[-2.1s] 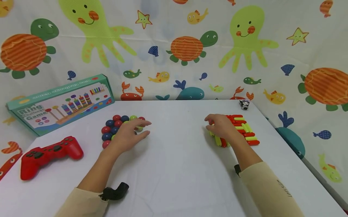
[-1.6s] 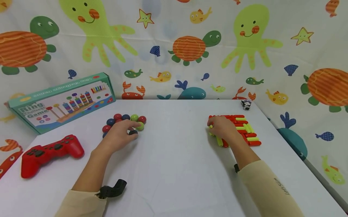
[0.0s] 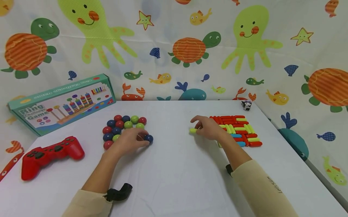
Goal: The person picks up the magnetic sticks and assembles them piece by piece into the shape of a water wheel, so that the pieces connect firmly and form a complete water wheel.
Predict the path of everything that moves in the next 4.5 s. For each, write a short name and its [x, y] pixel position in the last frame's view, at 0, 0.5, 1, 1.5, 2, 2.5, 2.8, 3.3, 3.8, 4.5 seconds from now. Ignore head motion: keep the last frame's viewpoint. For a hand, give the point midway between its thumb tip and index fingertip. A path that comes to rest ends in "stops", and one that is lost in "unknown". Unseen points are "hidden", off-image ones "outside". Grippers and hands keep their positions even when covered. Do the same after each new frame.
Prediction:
dark blue magnetic ball: [148, 139] [163, 139] [168, 139] [169, 140] [169, 141] [169, 140] [169, 138] [170, 136] stops
yellow magnetic stick: [194, 130] [185, 131] [177, 137] [176, 136] [175, 134] [175, 132] [174, 131] [174, 128] [174, 128] [173, 126]
yellow magnetic stick: [220, 145] [220, 145] [220, 145] [220, 145] [220, 145] [220, 145] [220, 145] [218, 140] [213, 140] [181, 131]
left hand: [145, 140] [160, 140] [165, 139] [166, 140] [167, 141] [167, 140] [167, 138] [168, 136] stops
right hand: [191, 129] [182, 132] [174, 136] [173, 133] [174, 132] [187, 125] [202, 125] [215, 138] [208, 140] [179, 131]

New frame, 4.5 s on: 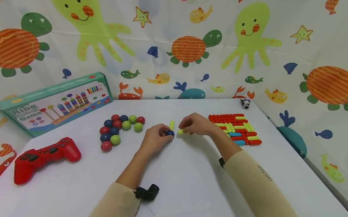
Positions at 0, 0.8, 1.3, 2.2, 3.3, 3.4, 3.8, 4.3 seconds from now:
yellow magnetic stick: [172, 125] [166, 124] [166, 123] [166, 124] [165, 123] [165, 124] [163, 123] hidden
yellow magnetic stick: [182, 131] [174, 127] [175, 126] [176, 126] [175, 126] [175, 126] [173, 124] [171, 124]
red magnetic stick: [225, 141] [225, 141] [225, 141] [224, 141] [182, 131] [179, 132] [179, 130] [178, 128]
right hand: [179, 131] [172, 125] [204, 126] [217, 137] [180, 133] [177, 132] [175, 132] [174, 129]

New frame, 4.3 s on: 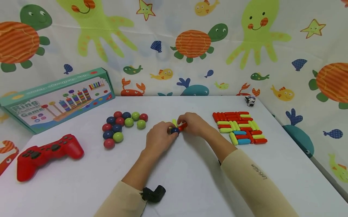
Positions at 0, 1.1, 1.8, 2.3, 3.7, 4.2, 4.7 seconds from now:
yellow magnetic stick: [234, 139] [234, 139] [218, 139] [187, 131] [181, 121] stops
left hand: [172, 131] [174, 131] [175, 131] [175, 132] [179, 130] stops
right hand: [178, 127] [218, 128] [213, 139] [184, 132] [185, 124] [226, 131] [238, 141]

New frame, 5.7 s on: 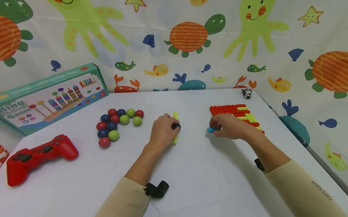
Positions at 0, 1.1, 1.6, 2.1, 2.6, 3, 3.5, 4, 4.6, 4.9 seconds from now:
light blue magnetic stick: [213, 130] [183, 120] stops
red magnetic stick: [239, 130] [239, 130] [239, 130] [239, 130] [237, 130] [236, 131] [229, 132] [190, 130] [186, 130] [186, 129]
right hand: [209, 133] [179, 122] [185, 120] [220, 125] [236, 131] [234, 133] [225, 135] [189, 131] [185, 132] [184, 130]

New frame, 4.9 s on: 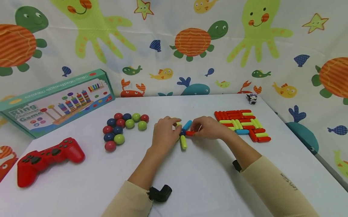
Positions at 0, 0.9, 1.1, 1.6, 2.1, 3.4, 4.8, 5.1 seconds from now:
yellow magnetic stick: hidden [174, 140] [175, 140] [176, 140] [177, 140] [189, 141] hidden hidden
red magnetic stick: hidden [171, 132] [171, 132] [171, 133] [171, 134] [179, 141] [189, 141] [191, 141]
yellow magnetic stick: [178, 124] [177, 124] [177, 124] [175, 124] [175, 125] [171, 134] [177, 140] [178, 140]
light blue magnetic stick: [187, 125] hidden hidden hidden hidden [174, 126] [172, 132] [172, 133]
red magnetic stick: [191, 133] hidden hidden hidden hidden hidden [178, 123] [177, 123]
green magnetic ball: [142, 125] [144, 125] [152, 129] [159, 134] [159, 135] [176, 153] [195, 151] [199, 149]
red magnetic ball: [145, 118] [145, 118] [145, 118] [145, 118] [145, 118] [160, 134] [169, 149] [173, 151]
green magnetic ball: [136, 117] [136, 117] [136, 117] [136, 117] [136, 117] [136, 117] [156, 131] [161, 133]
left hand: [178, 124] [143, 123] [151, 126] [150, 123] [135, 120] [158, 134] [152, 130] [158, 133]
right hand: [189, 134] [177, 132] stops

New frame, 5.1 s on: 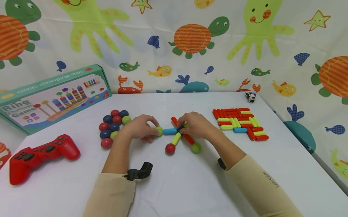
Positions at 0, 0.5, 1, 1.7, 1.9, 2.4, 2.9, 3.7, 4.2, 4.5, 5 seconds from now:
yellow magnetic stick: hidden hidden hidden [181, 120] [179, 120] [173, 121] [172, 121] [168, 130] [168, 130] [168, 129] [169, 133]
red magnetic stick: [189, 139] [190, 139] [190, 139] hidden hidden hidden hidden hidden hidden hidden [175, 119]
yellow magnetic stick: [176, 139] [177, 138] [178, 139] [185, 140] [186, 140] [187, 137] [189, 137] hidden hidden hidden hidden
light blue magnetic stick: [170, 131] [171, 131] [172, 131] [174, 137] [175, 138] [176, 138] [177, 138] [187, 137] [187, 137] [188, 137] hidden
red magnetic stick: [175, 121] [176, 121] [176, 122] [171, 127] [171, 129] [168, 131] [169, 132] [176, 138] [176, 137] [176, 138] [181, 139]
green magnetic ball: [196, 148] [197, 148] [198, 147] hidden hidden hidden hidden [182, 112] [182, 112] [182, 112] [174, 113]
red magnetic ball: [170, 149] [171, 149] [172, 149] [189, 151] [191, 151] [196, 144] [198, 143] hidden hidden hidden hidden
green magnetic ball: [159, 131] [159, 132] [160, 132] [165, 146] [166, 147] [172, 149] [175, 150] [197, 144] [197, 144] [197, 144] [199, 140]
green magnetic ball: [126, 120] [128, 121] [130, 122] [160, 127] [160, 127] [157, 132] [157, 135] [173, 149] [173, 149] [173, 149] [183, 150]
green magnetic ball: [114, 136] [114, 136] [114, 136] [114, 136] [114, 136] [114, 136] [122, 136] [157, 130] [157, 130] [157, 131] [158, 138]
red magnetic ball: [106, 143] [106, 143] [106, 143] [106, 143] [106, 143] [106, 143] [106, 143] [106, 143] [106, 143] [108, 157] [126, 142]
left hand: [155, 131] [141, 118] [127, 120] [156, 126] [156, 125] [128, 124] [122, 135] [154, 128] [110, 143] [110, 153] [127, 142]

